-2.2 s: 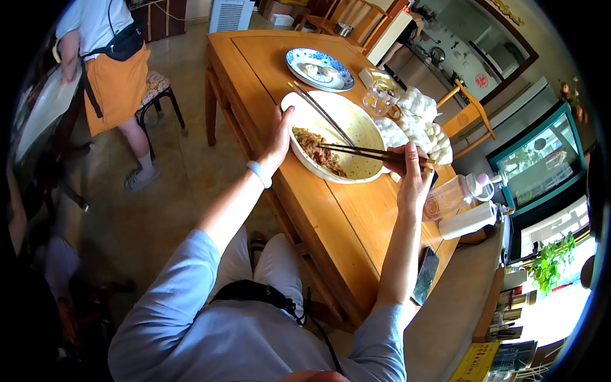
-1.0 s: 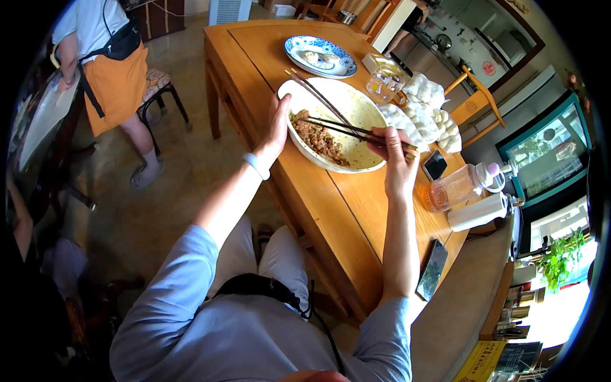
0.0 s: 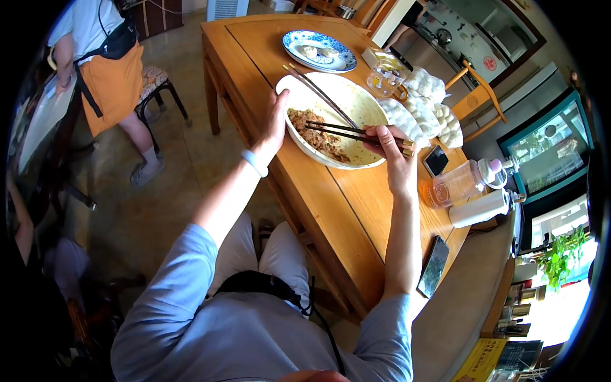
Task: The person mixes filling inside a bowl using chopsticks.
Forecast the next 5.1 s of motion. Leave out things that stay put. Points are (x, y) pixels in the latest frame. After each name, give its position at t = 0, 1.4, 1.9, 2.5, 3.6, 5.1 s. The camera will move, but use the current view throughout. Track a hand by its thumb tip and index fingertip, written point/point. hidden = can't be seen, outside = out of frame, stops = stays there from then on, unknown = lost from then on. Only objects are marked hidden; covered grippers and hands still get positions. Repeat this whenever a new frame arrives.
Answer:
pair of dark wooden chopsticks: (361, 135) (381, 148) (360, 134) (378, 140) (381, 142) (356, 129)
right hand: (390, 127)/(377, 130) (416, 130)/(403, 135) (386, 126)/(372, 130) (420, 127)/(406, 132) (417, 126)/(403, 134) (388, 120)/(374, 124)

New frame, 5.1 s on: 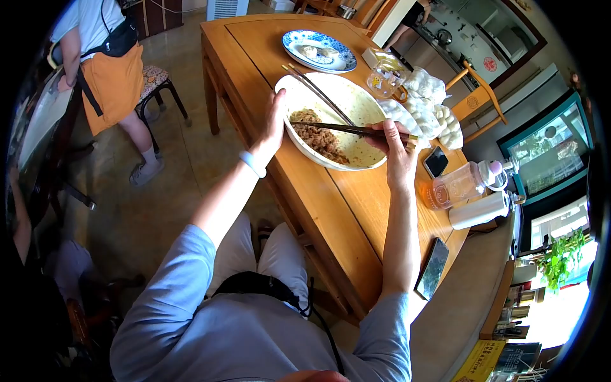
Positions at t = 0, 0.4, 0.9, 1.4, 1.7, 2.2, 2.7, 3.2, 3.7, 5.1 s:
pair of dark wooden chopsticks: (355, 130) (358, 130) (354, 126) (357, 133) (364, 126) (370, 134) (363, 134) (399, 144) (360, 135) (370, 148)
right hand: (388, 121)/(374, 126) (391, 122)/(377, 126) (378, 122)/(364, 122) (387, 123)/(373, 126) (385, 123)/(375, 122) (397, 128)/(383, 127) (397, 128)/(382, 131) (436, 129)/(421, 136) (404, 126)/(390, 132) (417, 136)/(404, 141)

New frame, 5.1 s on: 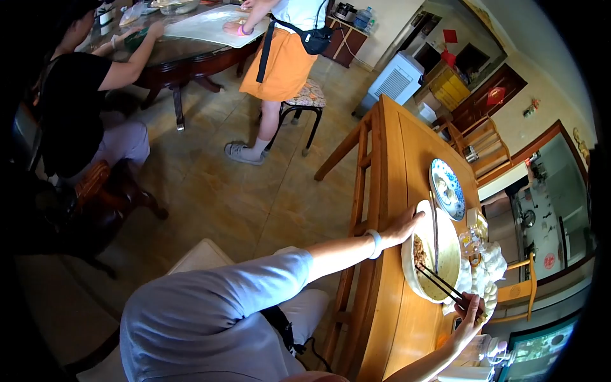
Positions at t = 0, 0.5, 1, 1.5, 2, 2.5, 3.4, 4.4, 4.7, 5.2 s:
pair of dark wooden chopsticks: (448, 288) (449, 291) (455, 294) (454, 294) (453, 293) (453, 293) (461, 290) (461, 299) (453, 288) (461, 295)

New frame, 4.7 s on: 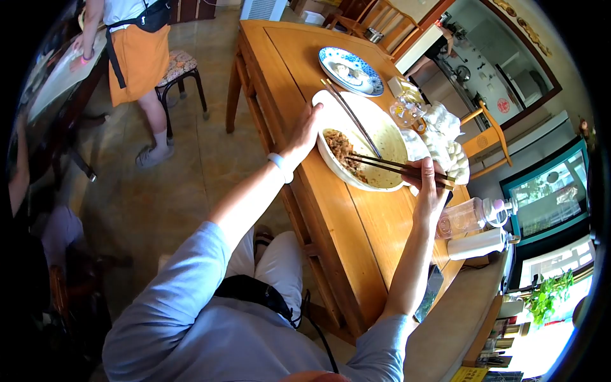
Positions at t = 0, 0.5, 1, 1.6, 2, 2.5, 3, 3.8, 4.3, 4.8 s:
pair of dark wooden chopsticks: (401, 169) (417, 173) (397, 166) (402, 162) (409, 173) (400, 164) (407, 186) (378, 171) (398, 180) (387, 175)
left hand: (318, 104)/(321, 101) (319, 104)/(321, 101) (319, 103)/(323, 101) (321, 104)/(322, 101) (319, 104)/(324, 101) (318, 105)/(321, 101) (317, 105)/(321, 101) (320, 106)/(322, 102) (320, 105)/(320, 98) (322, 107)/(331, 108)
right hand: (431, 159)/(416, 164) (450, 167)/(436, 170) (421, 161)/(409, 162) (428, 160)/(414, 161) (443, 167)/(428, 171) (427, 162)/(411, 164) (435, 183)/(423, 183) (408, 169)/(397, 176) (436, 176)/(423, 179) (414, 175)/(403, 178)

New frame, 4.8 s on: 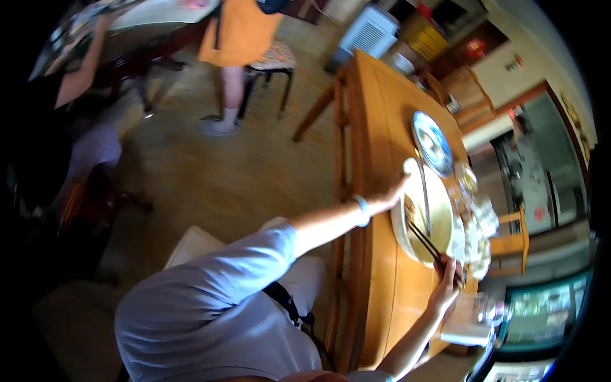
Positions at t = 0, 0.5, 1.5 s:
pair of dark wooden chopsticks: (435, 253) (442, 254) (446, 264)

